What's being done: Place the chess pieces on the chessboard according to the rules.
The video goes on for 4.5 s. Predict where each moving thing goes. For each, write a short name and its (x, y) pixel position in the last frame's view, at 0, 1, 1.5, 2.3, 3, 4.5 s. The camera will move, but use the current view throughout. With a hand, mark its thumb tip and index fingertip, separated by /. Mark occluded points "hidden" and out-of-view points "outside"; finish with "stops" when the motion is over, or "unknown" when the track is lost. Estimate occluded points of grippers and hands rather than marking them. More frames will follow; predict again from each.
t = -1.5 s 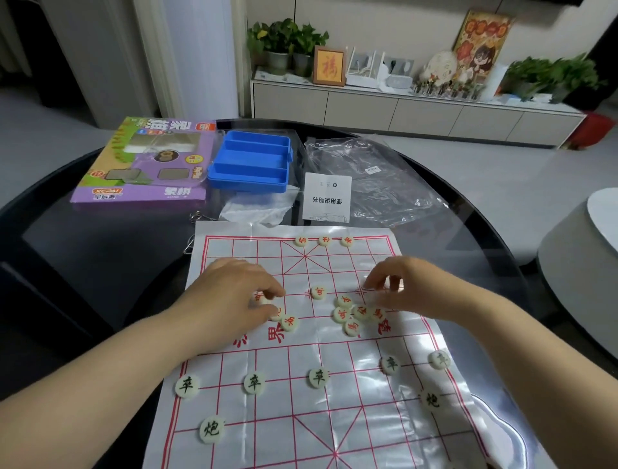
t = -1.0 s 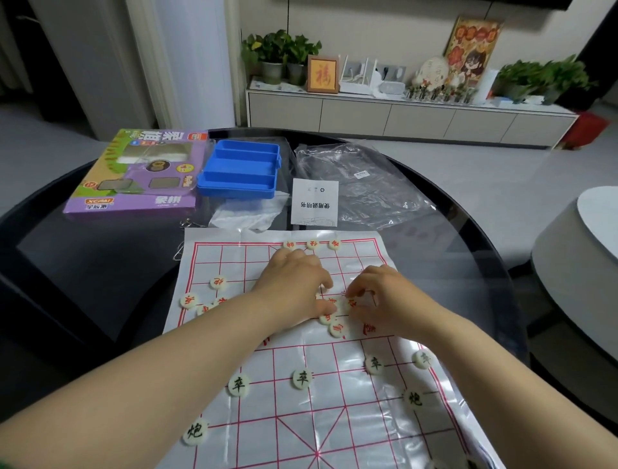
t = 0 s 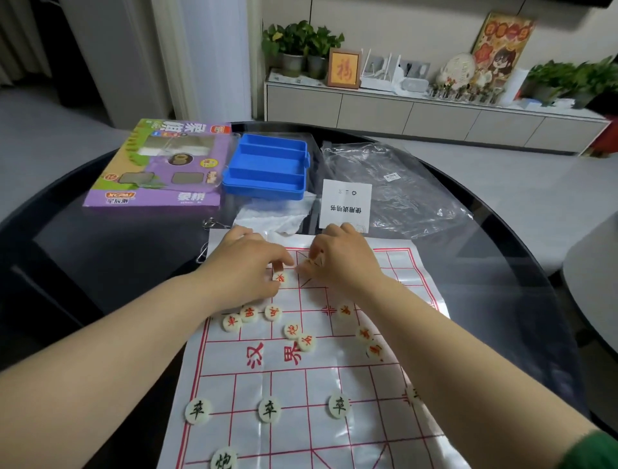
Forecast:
red chariot chess piece: (280, 278) (282, 282) (225, 255) stops
red elephant chess piece: (317, 260) (349, 256) (364, 254) stops
red horse chess piece: (402, 334) (402, 334) (402, 334) (402, 334) (380, 283) (246, 254)
left hand: (289, 270)/(304, 249) (289, 272)/(308, 249) (229, 254)/(241, 226) (252, 291)/(269, 269) (217, 303)/(221, 275) (219, 293)/(222, 270)
right hand: (293, 258)/(307, 247) (322, 245)/(321, 230) (377, 270)/(375, 272) (402, 316)/(388, 309) (369, 282)/(370, 278) (238, 251)/(246, 240)

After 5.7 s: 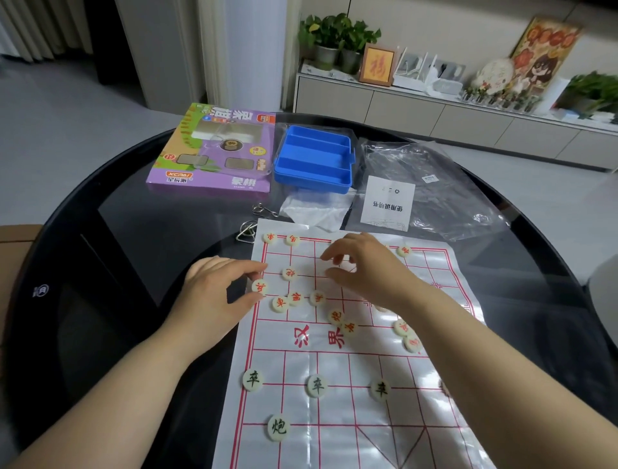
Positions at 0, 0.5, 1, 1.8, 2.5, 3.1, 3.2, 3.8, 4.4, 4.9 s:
red elephant chess piece: (295, 298) (295, 298) (295, 298) (356, 259) (333, 248) (314, 239) stops
red chariot chess piece: (280, 304) (280, 304) (280, 304) (288, 261) (278, 257) (383, 291) (381, 292) (403, 282) (423, 274) (444, 253)
left hand: (260, 281)/(265, 251) (282, 293)/(280, 260) (291, 297)/(289, 278) (297, 255)/(296, 234) (292, 260)/(279, 244) (395, 282)/(400, 267) (376, 264)/(386, 253) (348, 264)/(363, 260) (377, 289)/(373, 251) (376, 289)/(373, 252)
right hand: (322, 264)/(314, 251) (328, 298)/(319, 276) (299, 297)/(292, 269) (341, 258)/(350, 247) (304, 232)/(318, 219) (407, 280)/(391, 273) (398, 284)/(378, 270) (391, 275)/(391, 265) (418, 270)/(414, 264) (438, 248)/(436, 246)

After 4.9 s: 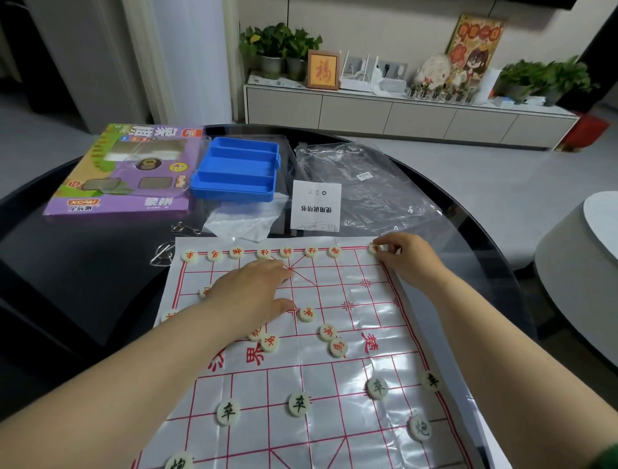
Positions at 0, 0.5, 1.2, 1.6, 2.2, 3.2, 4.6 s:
red soldier chess piece: (306, 313) (306, 313) (306, 313) (306, 313) (306, 313) (290, 310) hidden
red cannon chess piece: (256, 334) (256, 334) (256, 334) (256, 334) (256, 334) (256, 334) (330, 274)
left hand: (300, 297)/(299, 258) (299, 294)/(298, 254) (209, 318)/(218, 287) (203, 312)/(212, 285) (200, 315)/(211, 293) (249, 303)/(259, 274) (344, 276)/(346, 253)
right hand: (368, 245)/(369, 242) (370, 243)/(374, 234) (332, 246)/(339, 233) (333, 245)/(326, 239) (299, 314)/(289, 288) (296, 297)/(292, 276) (373, 288)/(363, 284)

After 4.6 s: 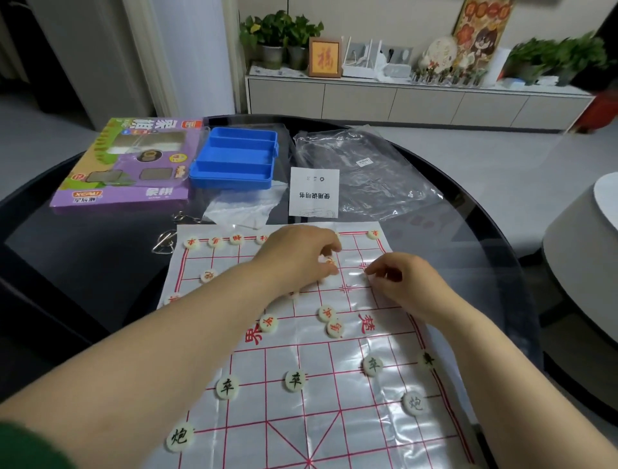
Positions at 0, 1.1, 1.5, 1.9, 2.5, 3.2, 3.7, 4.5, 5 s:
red cannon chess piece: (326, 258) (366, 262) stops
red soldier chess piece: (268, 322) (268, 322) (271, 323) (270, 325) (287, 307) (300, 302) (340, 294) (397, 282) (399, 282)
red soldier chess piece: (326, 313) (326, 313) (326, 313) (330, 308) (358, 290) (348, 288) stops
red horse chess piece: (335, 328) (335, 328) (335, 328) (335, 328) (335, 328) (343, 319) (411, 294) stops
left hand: (341, 259)/(343, 238) (243, 296)/(255, 279) (291, 312)/(292, 277) (290, 313)/(291, 292) (305, 298)/(303, 276) (310, 292)/(321, 266) (382, 277)/(410, 233) (409, 272)/(418, 235) (338, 266)/(347, 243)
right hand: (370, 272)/(361, 267) (357, 261)/(357, 245) (320, 306)/(318, 287) (320, 299)/(316, 285) (352, 284)/(350, 274) (330, 314)/(336, 296) (408, 287)/(409, 282) stops

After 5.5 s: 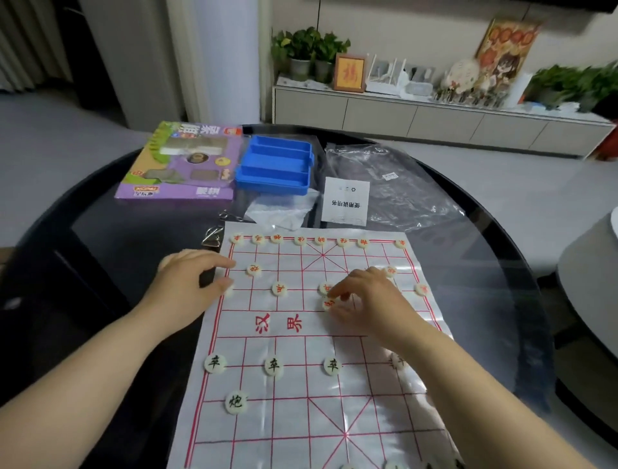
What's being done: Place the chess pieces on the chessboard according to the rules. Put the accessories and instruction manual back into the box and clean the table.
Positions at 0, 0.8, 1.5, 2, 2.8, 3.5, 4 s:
red horse chess piece: (330, 304) (304, 307) (371, 240) (381, 243) stops
left hand: (230, 274)/(236, 258) (236, 249)/(243, 236) (234, 246)/(242, 235) (236, 250)/(246, 240) (236, 251)/(244, 240) (203, 255)/(207, 237) (201, 243)/(204, 233)
right hand: (323, 298)/(318, 282) (287, 298)/(296, 279) (365, 235)/(361, 230) (379, 241)/(370, 236) (381, 237)/(378, 226) (372, 219)/(369, 215) (351, 197)/(366, 187)

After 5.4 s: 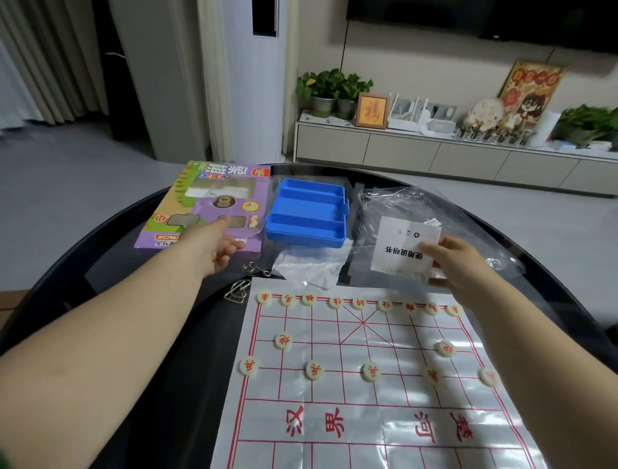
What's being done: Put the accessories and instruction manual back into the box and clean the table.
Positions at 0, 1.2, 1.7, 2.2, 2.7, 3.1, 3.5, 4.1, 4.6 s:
blue plastic case with clear lid: (307, 212) (197, 248) (57, 405) (78, 407) (115, 386) (130, 378) (158, 360) stops
white instruction manual: (406, 249) (407, 252) (237, 373) (103, 379) (90, 375) (81, 377) (104, 365) (123, 357) (123, 357)
left hand: (228, 217)/(236, 238) (8, 243)/outside outside outside outside outside outside (75, 409)/(100, 398) (77, 402)/(103, 390)
right hand: (416, 243)/(412, 246) (421, 237)/(433, 240) (267, 346)/(256, 357) (133, 379)/(144, 368) (135, 371)/(144, 324) (104, 373)/(106, 363) (122, 358)/(129, 349) (230, 289)/(238, 256) (225, 290)/(230, 272)

